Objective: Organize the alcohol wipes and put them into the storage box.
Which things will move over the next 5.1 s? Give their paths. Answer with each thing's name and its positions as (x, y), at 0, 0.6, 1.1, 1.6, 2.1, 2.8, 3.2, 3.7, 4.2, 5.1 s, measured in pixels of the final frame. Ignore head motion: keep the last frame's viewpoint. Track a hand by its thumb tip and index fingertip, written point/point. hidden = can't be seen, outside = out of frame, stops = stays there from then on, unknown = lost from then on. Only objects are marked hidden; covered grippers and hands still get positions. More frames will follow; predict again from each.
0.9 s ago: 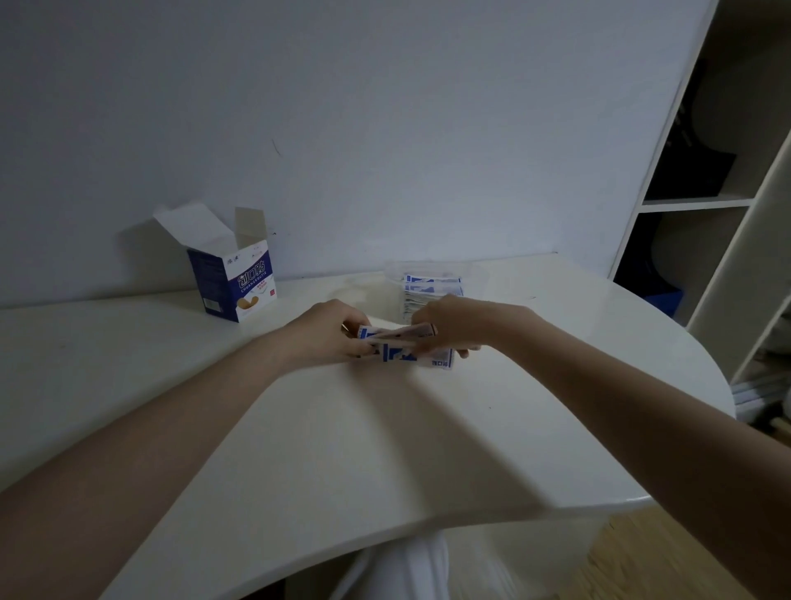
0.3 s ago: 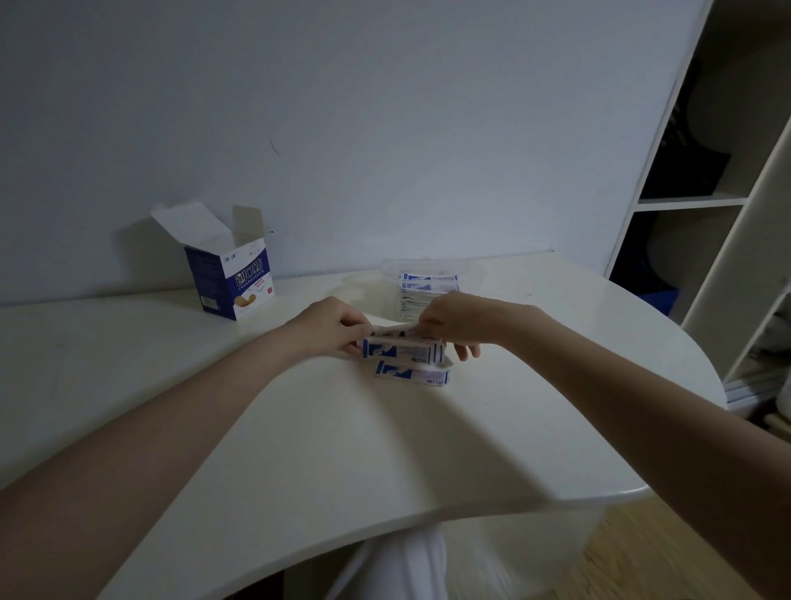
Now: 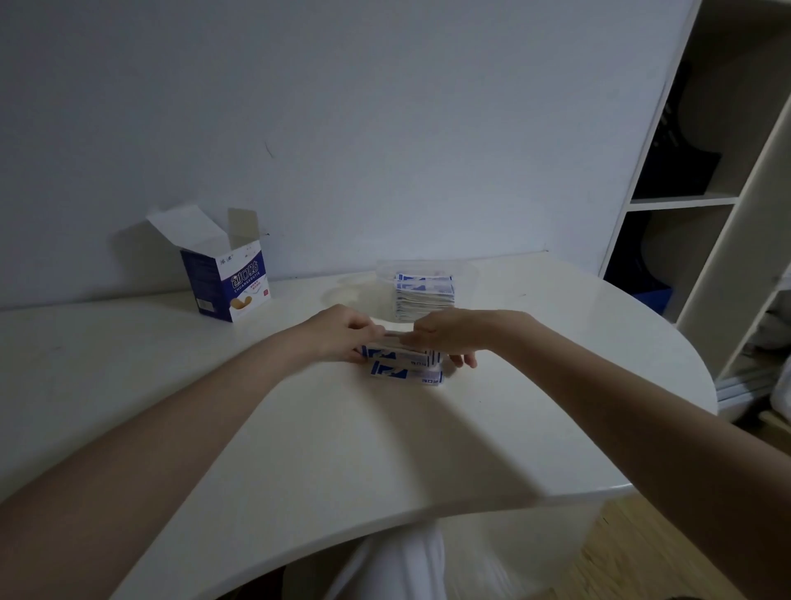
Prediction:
bunch of blue and white wipe packets: (400, 350) (373, 344) (369, 349) (365, 358) (375, 324) (397, 240) (422, 250) (424, 280) stops
blue and white wipe packet: (407, 372) (406, 373) (403, 338) (401, 302) (398, 266) (421, 264) hidden hidden hidden hidden
left hand: (382, 329)/(375, 349) (354, 347)/(345, 359) (359, 343)/(362, 347) (363, 336)/(365, 350) (363, 318)/(363, 324) (383, 239)/(385, 245) (409, 245)/(407, 250) (394, 252)/(395, 261) (405, 277)/(401, 273) (406, 248)/(392, 271)
right hand: (399, 334)/(429, 353) (411, 375)/(422, 365) (384, 337)/(376, 326) (395, 360)/(392, 350) (416, 268)/(409, 267) (425, 272)/(418, 277) (441, 244)/(446, 239) (466, 252)/(460, 254) (448, 266)/(448, 268) (442, 261)/(459, 274)

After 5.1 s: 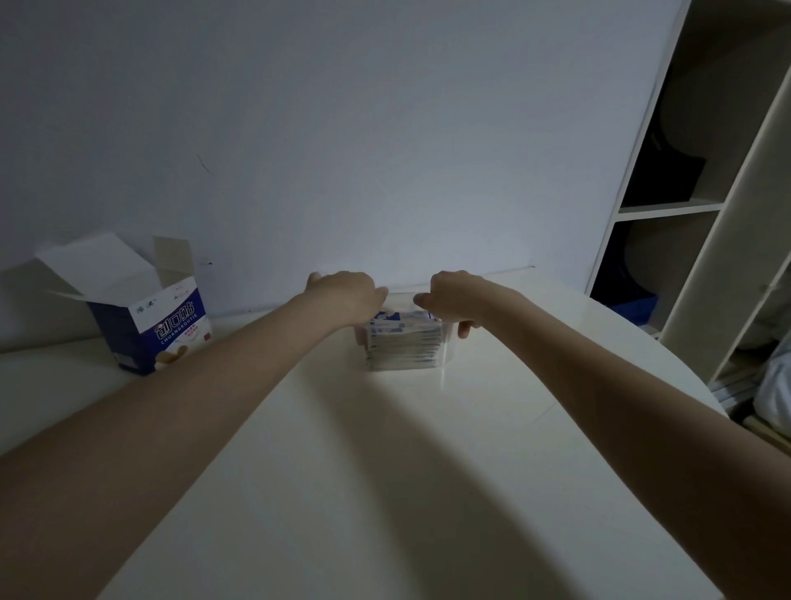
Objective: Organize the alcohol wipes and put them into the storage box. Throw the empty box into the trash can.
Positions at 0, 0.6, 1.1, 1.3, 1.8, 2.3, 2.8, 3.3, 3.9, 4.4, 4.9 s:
clear plastic storage box with pink-handled lid: (405, 339) (405, 339) (405, 339) (405, 339) (405, 339) (396, 322) (397, 333) (372, 325) (305, 289) (322, 297) hidden
open blue and white cardboard box: (151, 319) (151, 319) (151, 319) (151, 319) (151, 319) (151, 319) (151, 319) (151, 319) (155, 307) (494, 207) outside
left hand: (376, 281)/(360, 308) (369, 272)/(372, 269) (397, 274)/(371, 307) (398, 273)/(370, 305) (342, 278)/(344, 297) (323, 221)/(348, 244) (368, 237)/(373, 286) (352, 250)/(359, 276) (176, 304)/(184, 296) (473, 281)/(486, 247) outside
right hand: (420, 296)/(440, 311) (413, 289)/(429, 302) (395, 296)/(419, 333) (402, 294)/(426, 321) (443, 275)/(451, 295) (452, 210)/(431, 232) (398, 320)/(390, 295) (375, 311)/(366, 274) (305, 284)/(301, 241) (492, 255)/(486, 236) outside

